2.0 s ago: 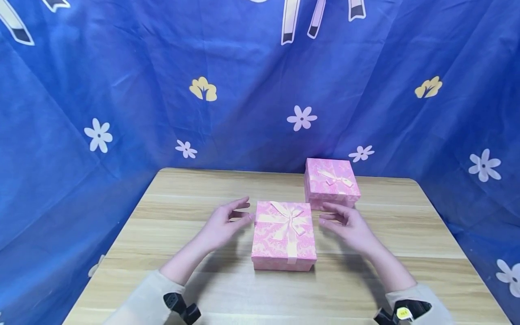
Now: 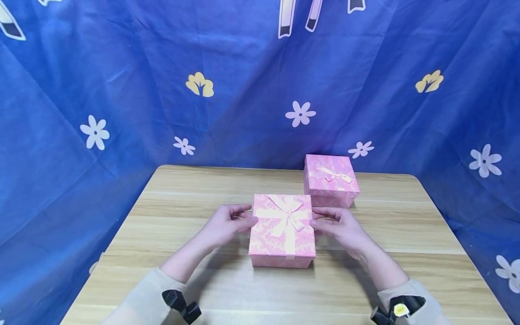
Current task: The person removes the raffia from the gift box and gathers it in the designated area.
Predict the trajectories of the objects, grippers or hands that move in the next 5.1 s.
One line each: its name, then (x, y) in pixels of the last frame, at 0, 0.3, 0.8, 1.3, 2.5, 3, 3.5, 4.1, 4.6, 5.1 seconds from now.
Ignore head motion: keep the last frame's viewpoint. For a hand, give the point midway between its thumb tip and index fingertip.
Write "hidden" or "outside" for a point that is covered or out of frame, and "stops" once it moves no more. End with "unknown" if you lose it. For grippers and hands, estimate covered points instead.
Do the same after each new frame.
pink gift box lid with ribbon: (282, 225) (283, 217) (286, 196) (290, 184) (288, 182) (290, 180) (287, 180) (281, 179) (261, 179) (238, 181)
left hand: (240, 214) (241, 210) (242, 188) (243, 175) (244, 178) (245, 182) (244, 188) (238, 187) (217, 187) (192, 190)
right hand: (299, 217) (301, 213) (304, 196) (309, 178) (307, 180) (310, 190) (308, 192) (302, 191) (281, 190) (255, 193)

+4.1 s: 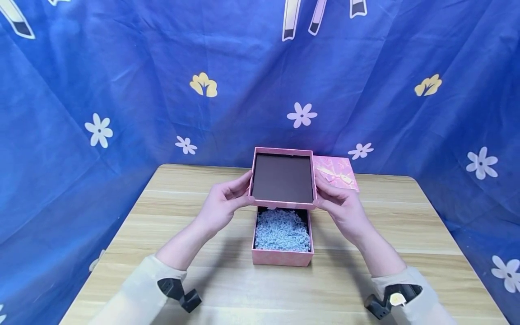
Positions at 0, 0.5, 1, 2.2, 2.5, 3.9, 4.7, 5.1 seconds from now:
pink gift box lid with ribbon: (283, 178) (263, 178) (239, 180) (198, 188) (192, 194) (199, 220) stops
left hand: (240, 185) (220, 185) (195, 188) (154, 197) (148, 203) (157, 227) (154, 214) (170, 199)
right hand: (303, 190) (283, 189) (257, 191) (212, 197) (205, 203) (212, 226) (205, 214) (205, 202)

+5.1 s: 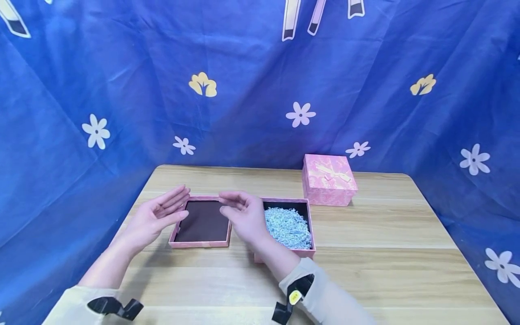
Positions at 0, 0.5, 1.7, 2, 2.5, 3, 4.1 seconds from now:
clump of light blue raffia: (287, 228) (287, 228) (287, 228) (287, 228) (277, 228) (270, 229) (282, 224)
left hand: (171, 200) (211, 199) (252, 224) (254, 228) stops
right hand: (207, 202) (241, 186) (273, 208) (271, 210) (256, 227) (254, 233) (267, 216)

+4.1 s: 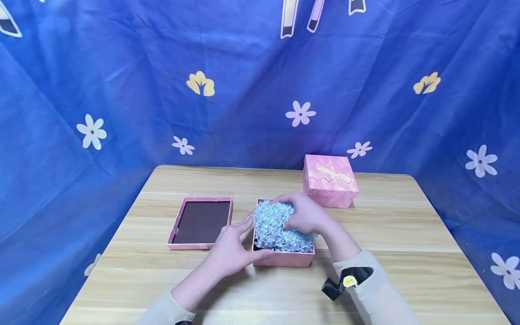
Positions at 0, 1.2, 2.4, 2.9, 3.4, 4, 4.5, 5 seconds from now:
clump of light blue raffia: (281, 227) (330, 215) (360, 238) (356, 244) stops
right hand: (266, 218) (315, 198) (345, 222) (340, 230) (335, 232) (330, 231) (336, 229) (344, 223)

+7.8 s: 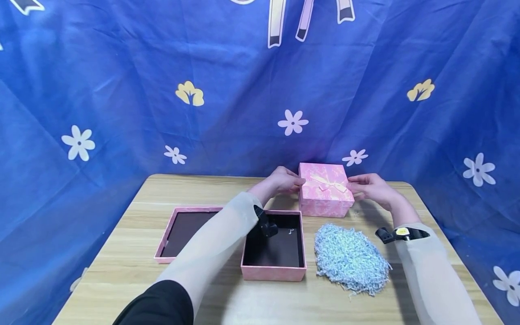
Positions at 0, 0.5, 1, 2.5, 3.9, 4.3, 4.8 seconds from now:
pink gift box lid with ribbon: (326, 184) (325, 183) (328, 176) (330, 160) (322, 161) (317, 162) (308, 163)
left hand: (290, 182) (290, 182) (290, 174) (286, 160) (282, 166) (277, 167) (268, 168)
right hand: (334, 184) (334, 184) (338, 176) (344, 154) (342, 171) (338, 172) (328, 172)

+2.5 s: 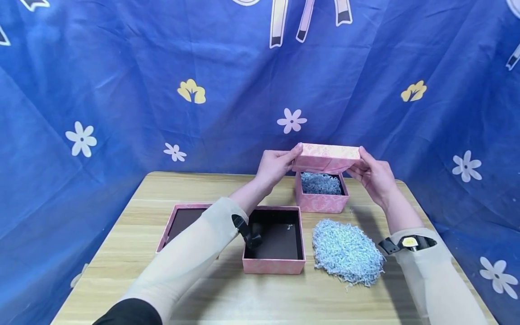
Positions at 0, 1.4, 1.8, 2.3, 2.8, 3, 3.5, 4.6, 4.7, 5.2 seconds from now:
pink gift box lid with ribbon: (328, 157) (320, 158) (316, 159) (307, 160) (294, 159) (288, 159) (276, 161) (260, 170) (259, 171) (254, 177)
left hand: (286, 157) (282, 163) (278, 164) (269, 165) (255, 166) (249, 166) (236, 167) (223, 177) (223, 179) (218, 186)
right hand: (341, 151) (339, 168) (335, 169) (326, 169) (312, 167) (305, 167) (291, 167) (272, 176) (270, 178) (265, 184)

